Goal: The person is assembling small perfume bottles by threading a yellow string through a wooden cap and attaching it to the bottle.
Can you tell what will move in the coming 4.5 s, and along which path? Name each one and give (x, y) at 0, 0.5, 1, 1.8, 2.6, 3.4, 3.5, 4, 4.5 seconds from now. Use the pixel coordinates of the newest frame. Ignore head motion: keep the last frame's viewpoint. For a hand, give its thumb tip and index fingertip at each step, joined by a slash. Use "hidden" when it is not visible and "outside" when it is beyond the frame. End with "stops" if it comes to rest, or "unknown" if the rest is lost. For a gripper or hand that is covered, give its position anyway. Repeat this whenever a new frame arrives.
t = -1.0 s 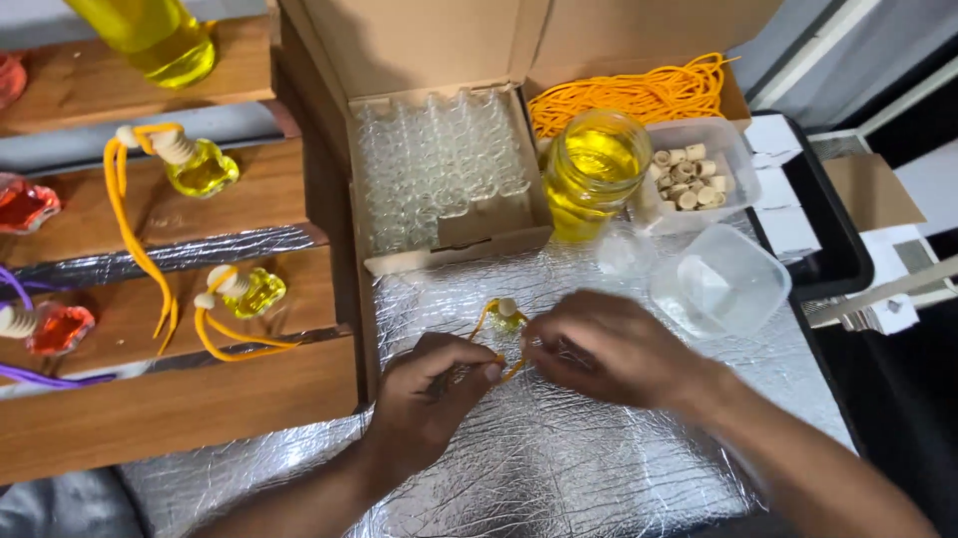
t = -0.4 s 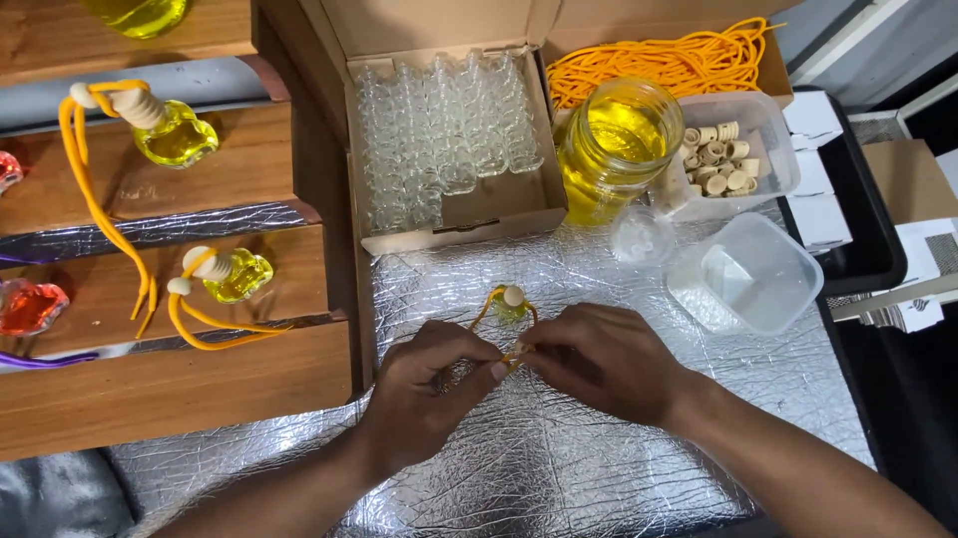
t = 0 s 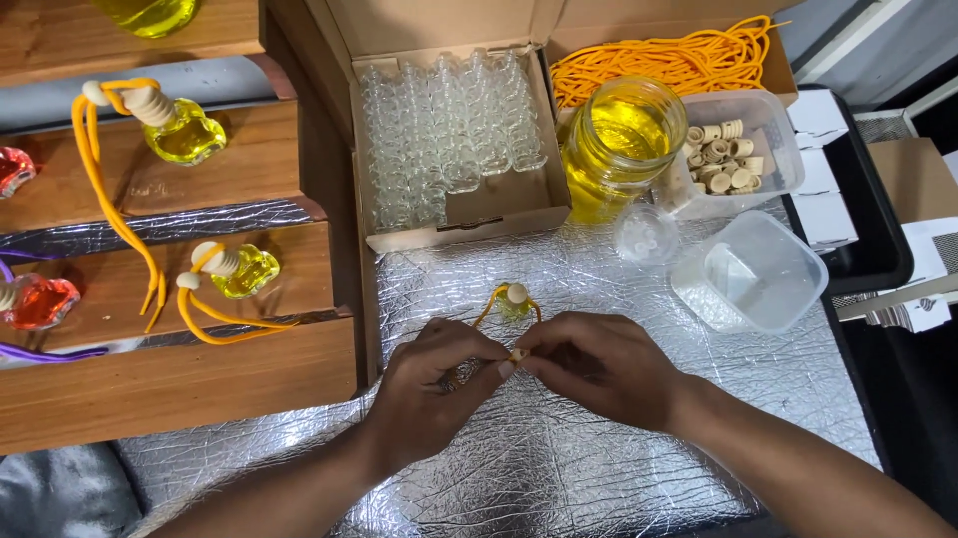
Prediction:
small yellow perfume bottle with wooden cap: (515, 303) (515, 303) (515, 303) (515, 303) (513, 307) (508, 324) (513, 328) (506, 331) (503, 338)
yellow-orange string: (506, 350) (506, 371) (507, 376) (539, 350) (537, 403) (532, 420) (543, 427) (574, 426) (595, 408)
left hand: (511, 369)/(518, 367) (507, 367)/(518, 353) (508, 362)/(519, 340) (518, 376)/(525, 361) (507, 358)/(520, 348) (505, 348)/(522, 351) (511, 356)/(522, 357) (497, 349)/(511, 322) (490, 347)/(505, 327)
right hand: (529, 372)/(522, 345) (528, 368)/(516, 341) (521, 367)/(504, 350) (574, 342)/(570, 335) (541, 352)/(580, 360) (526, 385)/(521, 387) (519, 363)/(513, 365) (525, 360)/(517, 369) (542, 348)/(533, 365)

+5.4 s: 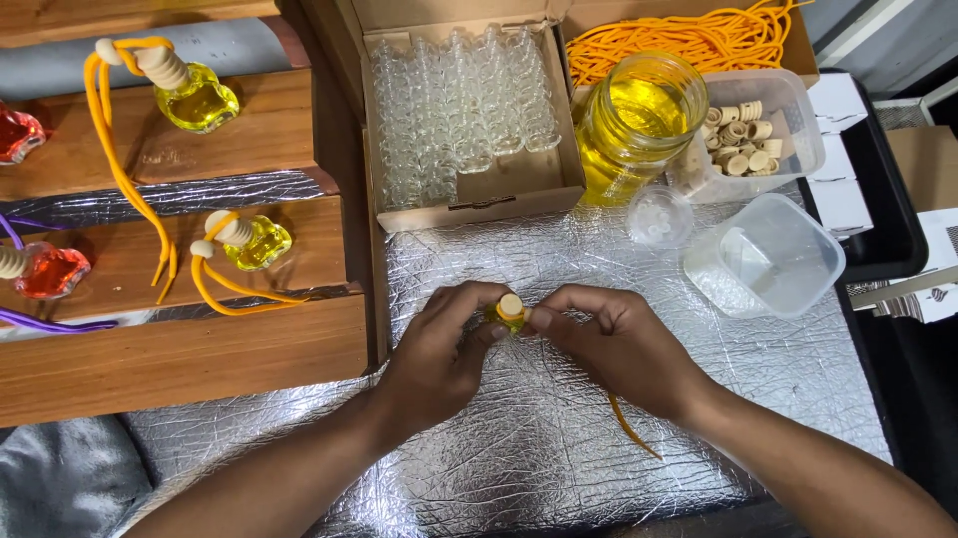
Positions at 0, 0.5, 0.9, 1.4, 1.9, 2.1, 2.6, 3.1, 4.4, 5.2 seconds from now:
small yellow perfume bottle with wooden cap: (509, 314) (519, 330) (520, 332) (533, 297) (529, 306) (522, 314) (525, 316) (559, 276) (522, 263) (520, 256)
yellow-orange string: (617, 411) (583, 385) (555, 390) (500, 381) (472, 382) (449, 401) (446, 405) (463, 294) (424, 273) (421, 265)
small wooden bead: (528, 314) (530, 343) (510, 341) (519, 288) (507, 301) (502, 308) (506, 313) (530, 270) (503, 259) (501, 249)
left hand: (495, 323)/(513, 306) (513, 331)/(526, 320) (517, 334)/(531, 318) (478, 290)/(508, 296) (492, 302)/(499, 304) (487, 311)/(494, 311) (498, 323)/(498, 322) (472, 296)/(483, 287) (517, 337)/(509, 270) (516, 330)/(508, 260)
right hand: (539, 320)/(529, 334) (541, 313)/(523, 304) (552, 327)/(522, 325) (535, 321)/(525, 290) (532, 329)/(526, 296) (527, 339)/(521, 308) (519, 339)/(517, 312) (553, 296)/(559, 265) (552, 285)/(538, 250) (544, 296)/(543, 252)

